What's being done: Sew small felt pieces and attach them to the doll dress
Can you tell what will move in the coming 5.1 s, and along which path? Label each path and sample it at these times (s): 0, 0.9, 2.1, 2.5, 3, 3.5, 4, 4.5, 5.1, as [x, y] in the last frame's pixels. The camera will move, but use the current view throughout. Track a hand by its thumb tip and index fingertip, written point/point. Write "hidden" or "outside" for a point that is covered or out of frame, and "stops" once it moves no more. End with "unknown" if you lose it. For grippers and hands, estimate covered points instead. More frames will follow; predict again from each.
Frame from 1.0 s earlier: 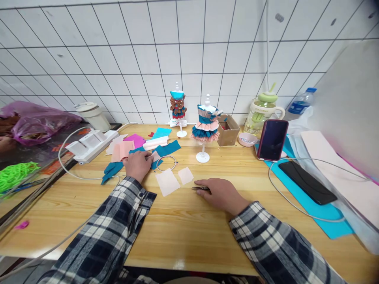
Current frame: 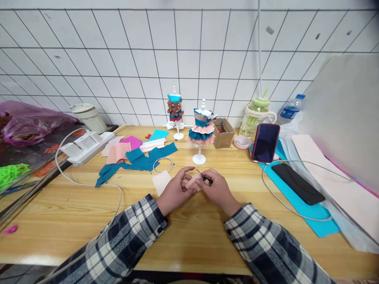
small metal thread snips: [203, 176] [195, 181] [194, 181] [194, 180] [193, 180] [194, 182] hidden hidden hidden
peach pink fabric piece: [194, 181] [183, 167] [186, 169] [186, 170] [186, 170] [188, 171] stops
left hand: [198, 190]/[194, 169] [187, 173]/[187, 176] [191, 177]/[192, 178] [191, 176]/[191, 179] [191, 176]/[191, 179] [193, 179]/[191, 185] stops
right hand: [197, 181]/[198, 179] [198, 179]/[196, 187] [196, 182]/[197, 188] [196, 183]/[196, 187] [195, 183]/[196, 189] [195, 183]/[193, 185] stops

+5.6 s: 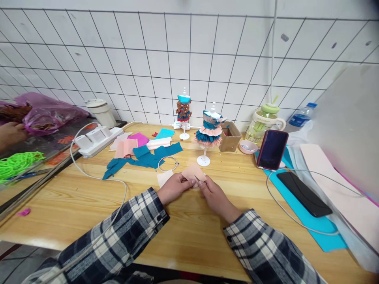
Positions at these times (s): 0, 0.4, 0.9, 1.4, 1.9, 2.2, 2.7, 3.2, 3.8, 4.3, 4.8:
peach pink fabric piece: [194, 174] [193, 173] [195, 177] [196, 179] [196, 181] [196, 178] [196, 179] [196, 180] [198, 183] stops

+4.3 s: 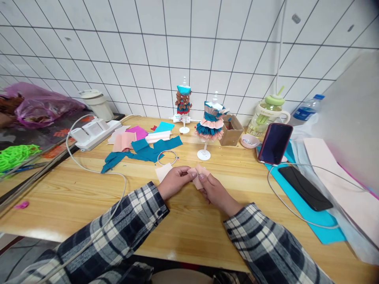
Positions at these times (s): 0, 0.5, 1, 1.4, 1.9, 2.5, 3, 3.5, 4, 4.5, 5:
small metal thread snips: hidden hidden hidden hidden hidden hidden [201, 172] [220, 166] [219, 167] [219, 168] [206, 173]
peach pink fabric piece: [199, 176] [198, 177] [199, 175] [198, 175] [195, 175] [194, 180] [194, 183] [177, 175] stops
teal fabric piece: [146, 152] [146, 152] [146, 152] [146, 152] [146, 152] [146, 152] [146, 152] [146, 152] [141, 147] [155, 152] [195, 183]
left hand: [198, 174]/[197, 179] [197, 171]/[195, 177] [198, 173]/[196, 176] [196, 171]/[193, 176] [197, 171]/[194, 176] [198, 174]/[195, 179] [197, 173]/[194, 177] [175, 159]/[177, 151] [159, 152]/[162, 145] [158, 144]/[159, 145] [180, 161]/[182, 162]

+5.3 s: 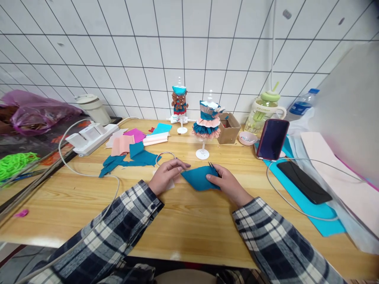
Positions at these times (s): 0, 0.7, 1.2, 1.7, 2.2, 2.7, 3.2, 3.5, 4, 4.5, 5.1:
small metal thread snips: [213, 168] [213, 169] [201, 178] [201, 178] [202, 180] [202, 181] [199, 177] [199, 176] [200, 178] [203, 182] [198, 177]
teal fabric piece: [199, 177] [190, 171] [186, 174] [184, 177] [187, 176] [186, 179] [188, 175] [188, 175] [187, 178] stops
left hand: [184, 168]/[186, 166] [188, 170]/[193, 169] [189, 170]/[192, 168] [188, 168]/[191, 167] [189, 169]/[193, 168] [190, 172]/[193, 172] [191, 175]/[194, 173] [191, 173]/[193, 172] [192, 173]/[192, 176] [193, 175]/[193, 176] [193, 175]/[194, 175]
right hand: [205, 177]/[203, 171] [215, 164]/[209, 173] [204, 174]/[203, 183] [202, 175]/[203, 183] [202, 173]/[201, 185] [201, 173]/[200, 186] [201, 174]/[200, 185] [201, 173]/[201, 186] [200, 174]/[203, 187] [203, 174]/[198, 184] [200, 176]/[203, 184]

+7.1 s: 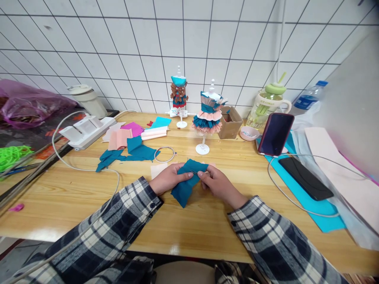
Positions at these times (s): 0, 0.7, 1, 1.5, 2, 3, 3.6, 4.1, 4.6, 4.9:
teal fabric piece: [188, 181] [188, 178] [189, 176] [189, 177] [190, 179] [191, 181] [192, 181] [191, 182] [175, 167] [171, 160]
small teal fabric strip: hidden hidden hidden hidden hidden hidden hidden hidden [203, 160] [194, 172]
left hand: [195, 174]/[198, 170] [194, 172]/[196, 169] [194, 169]/[195, 170] [193, 169]/[196, 169] [195, 172]/[196, 173] [194, 172]/[196, 176] [195, 173]/[196, 179] [196, 176]/[193, 182] [176, 159]/[178, 154] [178, 159]/[181, 148]
right hand: [198, 173]/[199, 176] [199, 171]/[201, 175] [200, 170]/[202, 174] [199, 169]/[202, 174] [198, 170]/[201, 175] [198, 171]/[198, 173] [197, 171]/[199, 176] [197, 173]/[197, 173] [207, 164]/[207, 173] [199, 174]/[201, 183]

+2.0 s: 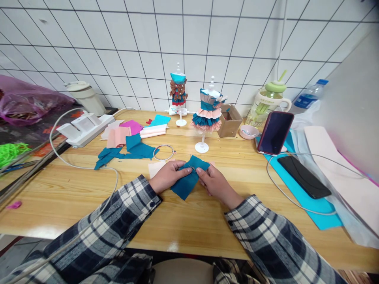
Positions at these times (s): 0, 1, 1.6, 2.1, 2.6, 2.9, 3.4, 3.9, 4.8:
small metal thread snips: hidden hidden hidden hidden [202, 165] [205, 167] [211, 169] [209, 165] [195, 172]
teal fabric piece: [188, 177] [190, 179] [190, 179] [190, 180] [174, 165] [169, 158] [165, 154] stops
small teal fabric strip: hidden hidden hidden hidden [202, 159] [192, 170] [186, 165] [193, 165] [184, 159]
left hand: [194, 170]/[194, 171] [193, 170]/[195, 174] [194, 172]/[195, 177] [195, 174]/[192, 180] [175, 157]/[177, 152] [176, 157]/[179, 146] [187, 164]/[183, 172] [194, 167]/[196, 162] [190, 165]/[181, 165]
right hand: [197, 168]/[200, 173] [196, 169]/[197, 171] [196, 170]/[198, 174] [195, 171]/[196, 172] [206, 162]/[206, 171] [198, 172]/[200, 182] [200, 171]/[197, 170] [199, 167]/[200, 168] [194, 173]/[195, 179]

